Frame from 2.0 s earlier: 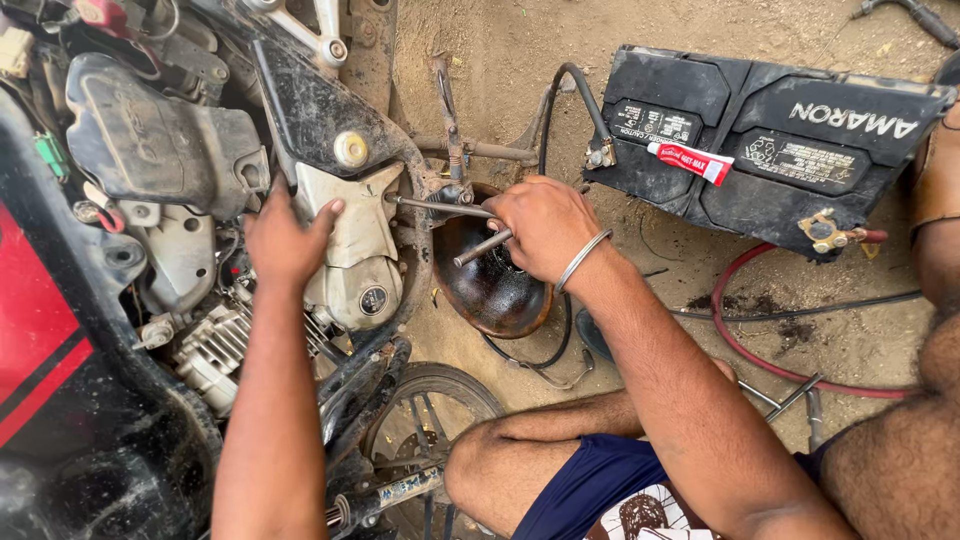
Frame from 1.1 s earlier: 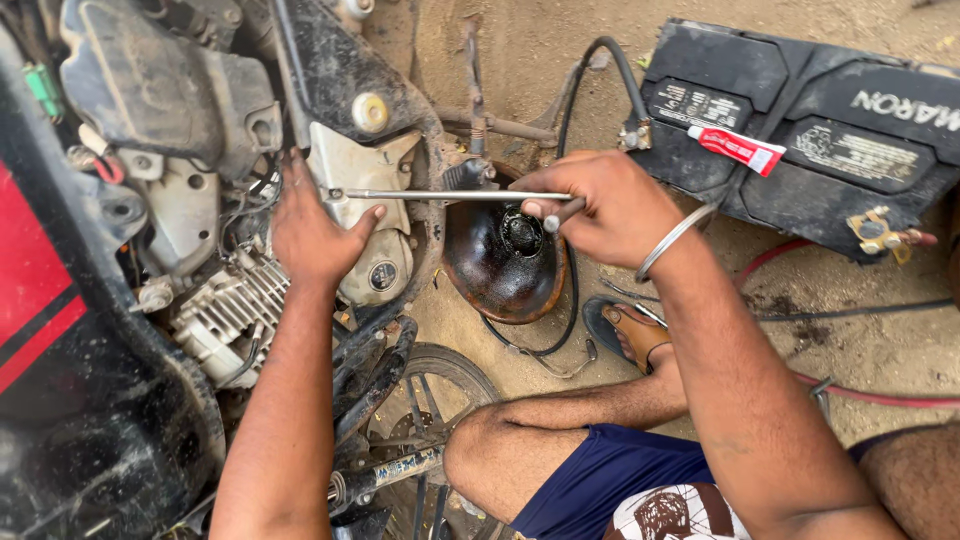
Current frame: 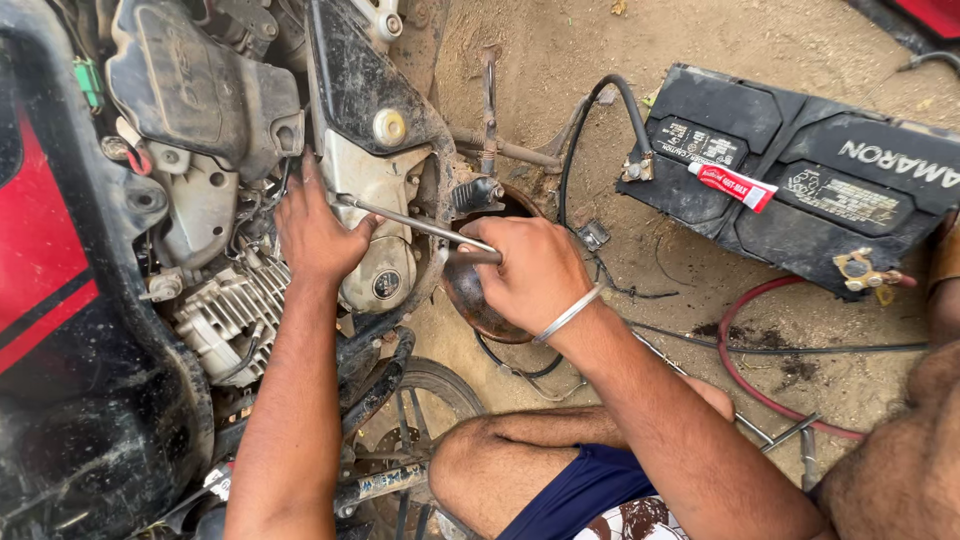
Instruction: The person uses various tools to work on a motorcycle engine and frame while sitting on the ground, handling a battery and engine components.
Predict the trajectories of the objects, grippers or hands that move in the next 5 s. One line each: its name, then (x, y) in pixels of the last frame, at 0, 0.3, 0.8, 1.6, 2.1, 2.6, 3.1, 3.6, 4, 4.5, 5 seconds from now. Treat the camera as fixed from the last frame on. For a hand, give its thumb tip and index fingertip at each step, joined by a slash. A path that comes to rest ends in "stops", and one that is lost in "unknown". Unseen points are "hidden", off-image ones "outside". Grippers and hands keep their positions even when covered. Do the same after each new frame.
metal T-handle socket wrench: (432, 229) (435, 221) (421, 249) (394, 256) (431, 237) (411, 244) (405, 245) (412, 244) (430, 243) (408, 238) (423, 227)
left hand: (381, 221)/(303, 151) (358, 215)/(315, 198) (448, 256)/(476, 258) (444, 237)/(468, 248) (456, 244)/(474, 253) (447, 237)/(468, 243) (442, 231)/(467, 237) (449, 234)/(470, 239) (434, 229)/(452, 221) (396, 215)/(392, 190) (396, 209)/(392, 182)
right hand: (484, 263)/(468, 241) (491, 226)/(463, 223) (498, 277)/(480, 290) (479, 392)/(480, 332) (538, 303)/(559, 303) (492, 357)/(523, 329) (472, 360)/(509, 313) (492, 348)/(487, 288) (488, 321)/(489, 295) (459, 307)/(469, 287) (463, 278)/(477, 263)

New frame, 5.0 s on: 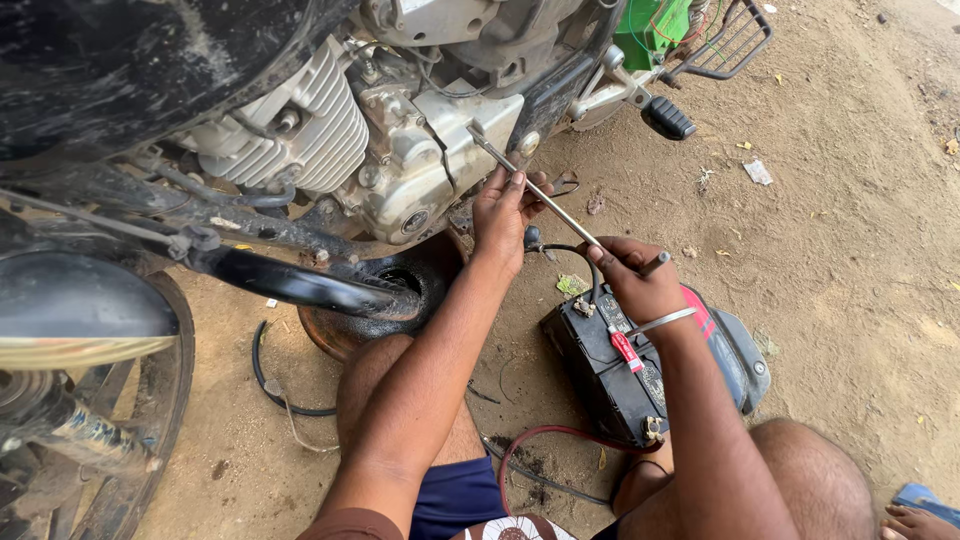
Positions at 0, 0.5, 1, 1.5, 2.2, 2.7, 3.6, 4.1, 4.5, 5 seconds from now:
metal T-handle socket wrench: (549, 202) (540, 201) (599, 149) (572, 118) (576, 124) (575, 169) (504, 165) (517, 181) (524, 235) (511, 233)
silver engine sprocket cover: (474, 135) (474, 135) (474, 135) (477, 159) (492, 161) (524, 163) (486, 145) (468, 151) (466, 138) (466, 138)
left hand: (520, 177)/(521, 155) (522, 180)/(526, 165) (517, 185)/(438, 159) (518, 210)/(462, 191) (520, 218)/(503, 180) (549, 192)/(527, 175) (535, 182)/(498, 164) (521, 206)/(444, 191) (502, 186)/(507, 195) (473, 193)/(489, 197)
right hand: (592, 254)/(588, 249) (588, 260)/(587, 251) (575, 217)/(569, 216) (538, 175)/(542, 166) (550, 176)/(554, 169) (535, 185)/(540, 175) (478, 205)/(487, 183) (516, 258)/(526, 229) (549, 302)/(549, 283) (557, 290)/(557, 265)

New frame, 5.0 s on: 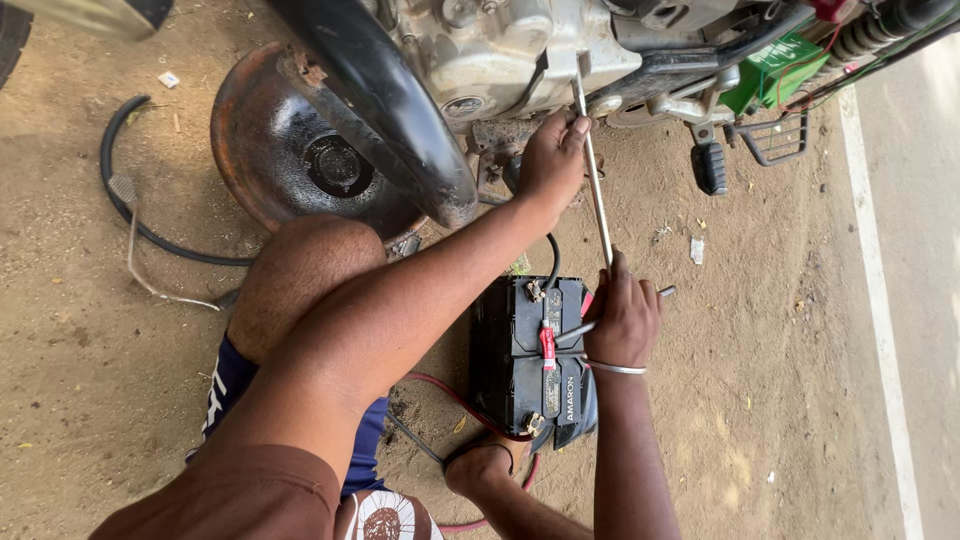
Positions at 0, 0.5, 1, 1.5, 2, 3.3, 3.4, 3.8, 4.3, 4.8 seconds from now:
left hand: (584, 120)/(591, 136) (586, 111)/(599, 120) (627, 201)/(630, 222) (622, 206)/(626, 227) (629, 202)/(632, 224) (632, 199)/(636, 222) (628, 200)/(630, 222) (637, 181)/(637, 203) (624, 190)/(628, 211) (623, 173)/(632, 188)
right hand: (606, 274)/(623, 250) (614, 272)/(626, 250) (647, 312)/(662, 303) (621, 324)/(649, 319) (620, 297)/(603, 302) (622, 310)/(607, 310) (631, 296)/(610, 299) (645, 293)/(618, 298) (625, 303)/(609, 304) (629, 305)/(611, 301)

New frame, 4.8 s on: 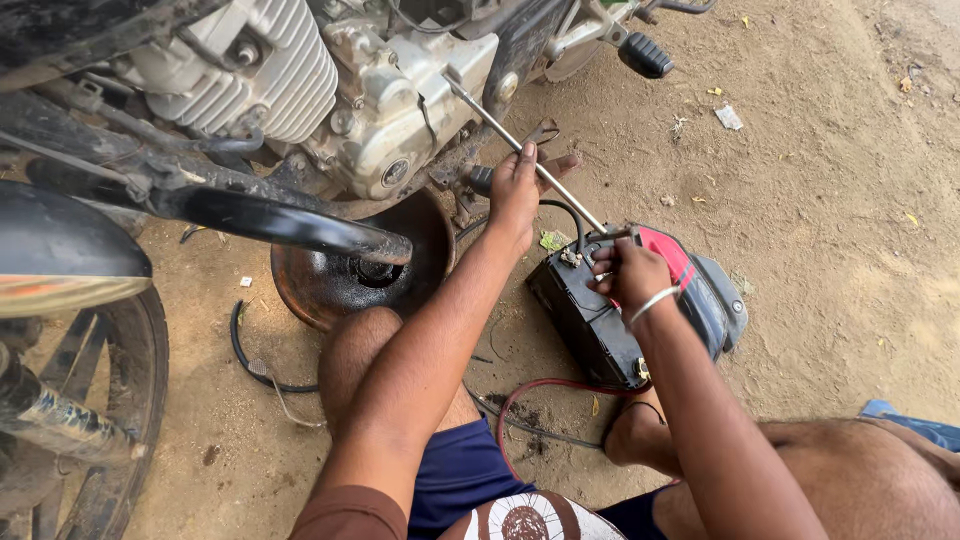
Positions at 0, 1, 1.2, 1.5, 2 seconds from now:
left hand: (528, 138)/(549, 142) (510, 122)/(527, 133) (512, 125)/(533, 134) (516, 131)/(539, 142) (511, 114)/(531, 123)
right hand: (621, 233)/(603, 240) (599, 237)/(599, 222) (611, 219)/(588, 229) (610, 229)/(592, 240) (607, 227)/(598, 236)

